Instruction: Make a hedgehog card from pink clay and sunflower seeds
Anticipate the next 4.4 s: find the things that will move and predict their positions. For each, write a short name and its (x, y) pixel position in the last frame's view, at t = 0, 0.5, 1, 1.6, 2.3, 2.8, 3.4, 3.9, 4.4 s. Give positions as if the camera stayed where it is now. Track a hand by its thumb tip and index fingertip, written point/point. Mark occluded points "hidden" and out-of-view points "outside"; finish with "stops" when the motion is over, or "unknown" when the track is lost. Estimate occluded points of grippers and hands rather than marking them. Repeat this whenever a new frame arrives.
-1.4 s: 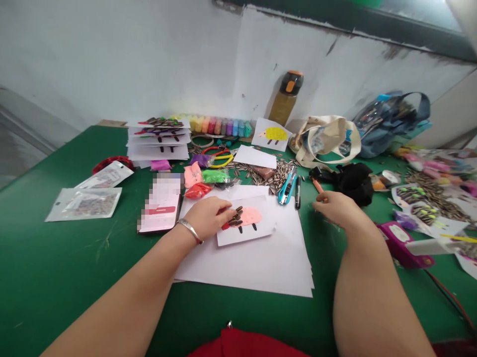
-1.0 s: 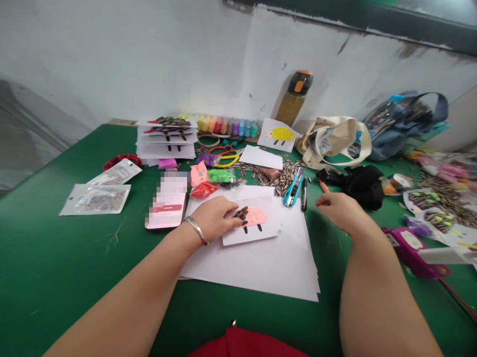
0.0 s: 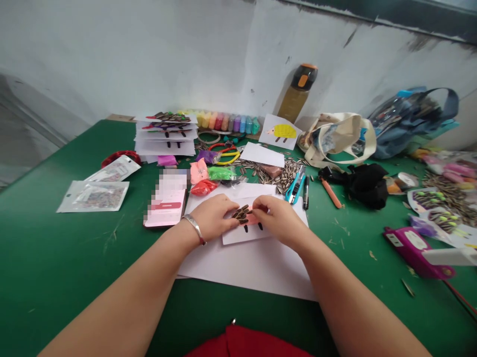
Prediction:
right hand: (259, 211)/(255, 215) (259, 212)/(260, 220) (258, 212)/(255, 217) (254, 212)/(253, 219) (257, 212)/(258, 223) (255, 213)/(254, 223) (256, 211)/(251, 220) (284, 191)/(274, 192) (286, 186)/(279, 188)

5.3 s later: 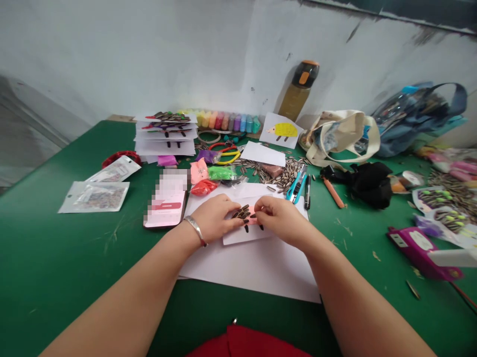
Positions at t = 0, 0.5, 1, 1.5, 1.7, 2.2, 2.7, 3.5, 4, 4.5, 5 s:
striped sunflower seed: (271, 189) (271, 189) (271, 189) (271, 189) (271, 189) (270, 189) (271, 189) (251, 217) (248, 217) (254, 220) (251, 220)
right hand: (263, 215)/(256, 217) (257, 215)/(254, 218) (256, 215)/(252, 217) (258, 216)/(257, 223) (258, 216)/(257, 223) (277, 193)/(270, 195) (278, 191)/(269, 192) (259, 216)/(257, 222) (255, 217)/(253, 224) (264, 218)/(266, 226) (259, 220)/(262, 229)

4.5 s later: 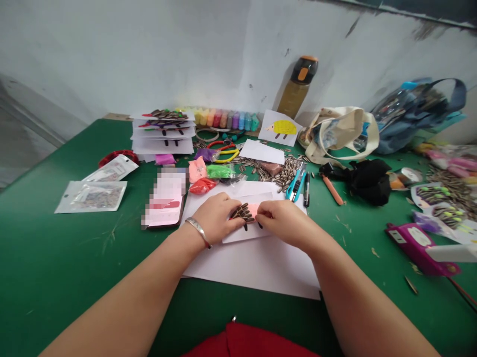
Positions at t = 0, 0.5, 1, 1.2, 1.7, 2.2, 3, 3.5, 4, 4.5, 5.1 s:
striped sunflower seed: hidden hidden (280, 191) (279, 190) (276, 187) (272, 191) (264, 196) (255, 206) (251, 206) stops
left hand: (246, 220)/(242, 214) (246, 220)/(241, 214) (243, 214)/(235, 219) (238, 209)/(233, 218) (247, 223)/(238, 218) (243, 227)/(241, 218) (245, 225)/(241, 217) (246, 222)/(242, 217) (245, 223)/(242, 217) (246, 226)/(244, 218) (247, 228)/(244, 218)
right hand: (263, 216)/(265, 224) (259, 218)/(261, 227) (290, 188)/(280, 187) (284, 191)/(277, 192) (280, 188)/(276, 190) (278, 192)/(270, 193) (270, 198)/(264, 197) (263, 206)/(259, 209) (261, 205)/(253, 207) (258, 205)/(253, 209) (256, 207)/(255, 216)

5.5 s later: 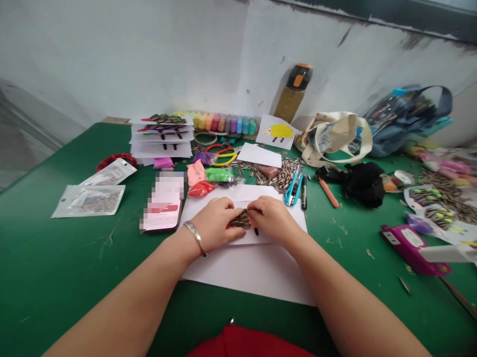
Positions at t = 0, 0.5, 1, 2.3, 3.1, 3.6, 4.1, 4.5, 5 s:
striped sunflower seed: hidden hidden hidden (260, 206) (250, 213) stops
left hand: (245, 231)/(242, 222) (245, 231)/(245, 219) (246, 231)/(246, 213) (247, 230)/(243, 222) (246, 232)/(245, 220) (246, 233)/(244, 222) stops
right hand: (253, 212)/(255, 222) (258, 210)/(255, 218) (280, 191)/(272, 191) (268, 205)/(262, 206) (260, 212)/(253, 218) (258, 214)/(255, 220) stops

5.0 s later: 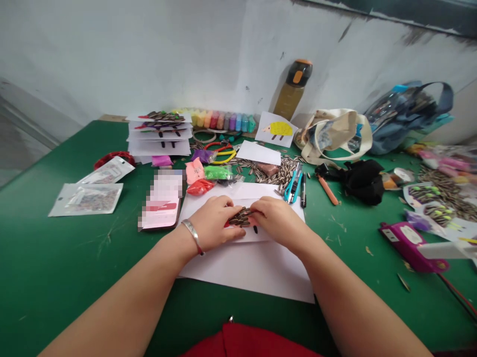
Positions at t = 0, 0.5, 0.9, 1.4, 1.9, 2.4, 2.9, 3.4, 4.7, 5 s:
right hand: (254, 214)/(253, 220) (255, 214)/(252, 220) (253, 213)/(248, 219) (255, 214)/(254, 219) (258, 209)/(254, 214) (257, 209)/(252, 214) (259, 209)/(254, 214) (257, 207)/(253, 212) (279, 191)/(278, 191) (283, 193)/(279, 198)

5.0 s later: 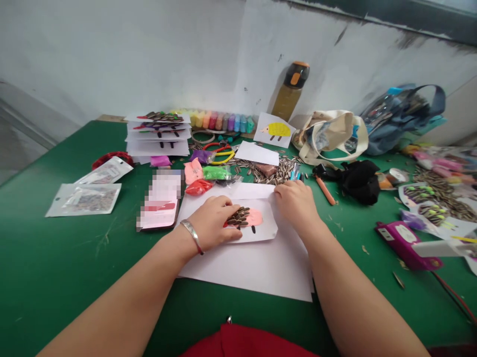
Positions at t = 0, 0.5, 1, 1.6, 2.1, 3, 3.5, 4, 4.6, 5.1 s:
striped sunflower seed: hidden (275, 186) (255, 202) (251, 216) (249, 217) (246, 216) (248, 217) (247, 216) (248, 215) hidden
right hand: (281, 193)/(277, 198) (283, 189)/(275, 188) (260, 202)/(257, 205) (257, 214)/(251, 216) (253, 218)/(249, 220) (251, 217)/(246, 221) (253, 216)/(253, 224) (253, 216)/(251, 224) (253, 214)/(251, 223) (289, 190)/(281, 190)

